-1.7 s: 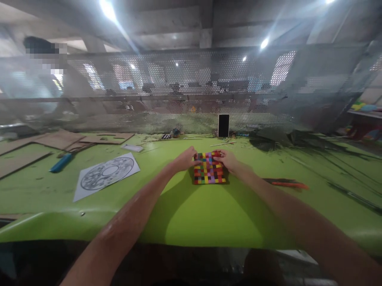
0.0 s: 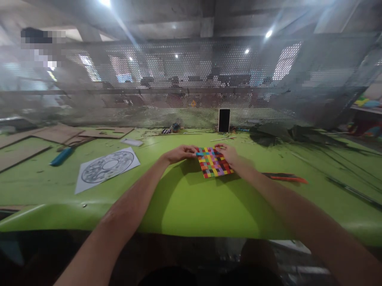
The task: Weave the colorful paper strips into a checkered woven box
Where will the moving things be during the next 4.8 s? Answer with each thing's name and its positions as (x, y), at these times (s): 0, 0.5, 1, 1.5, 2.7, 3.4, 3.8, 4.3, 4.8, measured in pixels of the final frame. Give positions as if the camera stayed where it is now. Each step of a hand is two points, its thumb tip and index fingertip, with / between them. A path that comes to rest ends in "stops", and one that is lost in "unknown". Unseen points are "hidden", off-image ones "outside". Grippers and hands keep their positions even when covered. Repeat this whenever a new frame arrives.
colorful woven paper mat: (213, 162) (212, 165) (210, 163) (214, 167) (204, 136) (204, 137) stops
left hand: (197, 156)/(196, 156) (199, 159)/(196, 160) (185, 135)/(185, 150) (199, 166)/(205, 153) (198, 145)/(193, 139) (197, 149)/(191, 144) (196, 151)/(193, 149) (200, 155)/(195, 152) (195, 146)/(189, 140)

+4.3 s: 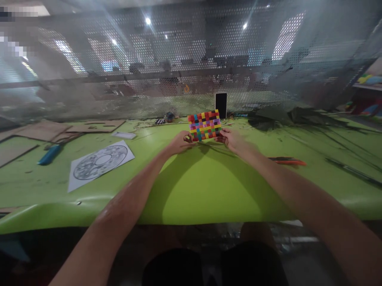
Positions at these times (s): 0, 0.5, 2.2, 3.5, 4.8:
colorful woven paper mat: (205, 126) (203, 127) (206, 136) (199, 139) (198, 137)
left hand: (198, 144)/(192, 141) (192, 135)/(185, 129) (197, 137)/(196, 132) (199, 144)/(198, 137) (196, 142)/(197, 136)
right hand: (218, 132)/(217, 131) (211, 136)/(213, 136) (212, 130)/(214, 130) (209, 140)/(208, 137) (210, 140)/(210, 139)

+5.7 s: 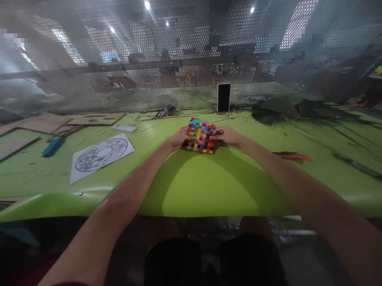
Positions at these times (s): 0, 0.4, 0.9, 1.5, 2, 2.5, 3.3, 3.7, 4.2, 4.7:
left hand: (199, 140)/(199, 131) (198, 140)/(199, 133) (199, 136)/(198, 130) (200, 135)/(199, 131) (201, 136)/(200, 133) (200, 132)/(199, 131) (195, 123)/(194, 128) (196, 126)/(194, 129) stops
right hand: (208, 139)/(213, 139) (218, 132)/(220, 132) (210, 130)/(216, 131) (213, 129)/(216, 125) (212, 130)/(211, 127) (209, 132)/(209, 128) (211, 131)/(213, 130) (212, 131)/(213, 128) (213, 132)/(212, 129) (211, 137)/(214, 137)

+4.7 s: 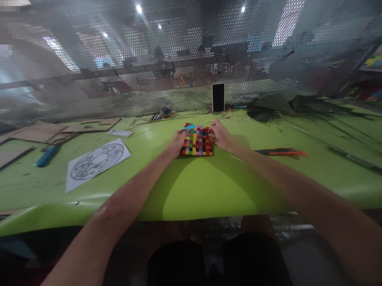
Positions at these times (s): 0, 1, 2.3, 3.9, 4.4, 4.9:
colorful woven paper mat: (198, 140) (192, 141) (191, 146) (201, 126) stops
left hand: (192, 127)/(192, 132) (189, 127)/(188, 132) (191, 129)/(189, 121) (195, 126)/(195, 128) (192, 127)/(192, 128) (196, 128)/(192, 130)

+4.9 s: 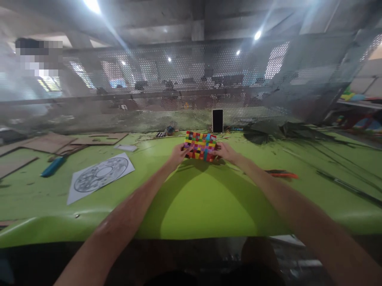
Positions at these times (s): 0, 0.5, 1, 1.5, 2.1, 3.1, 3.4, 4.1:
right hand: (207, 152)/(208, 148) (208, 152)/(207, 146) (207, 151)/(207, 148) (208, 149)/(208, 146) (210, 150)/(211, 148) (216, 153)/(214, 149) stops

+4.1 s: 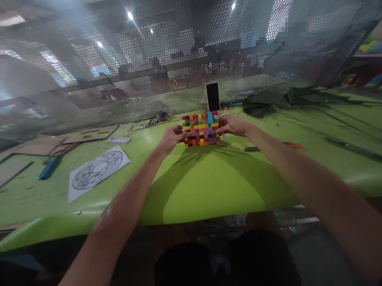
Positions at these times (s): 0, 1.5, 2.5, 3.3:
right hand: (214, 134)/(211, 128) (206, 131)/(211, 128) (206, 131)/(206, 128) (217, 134)/(209, 124)

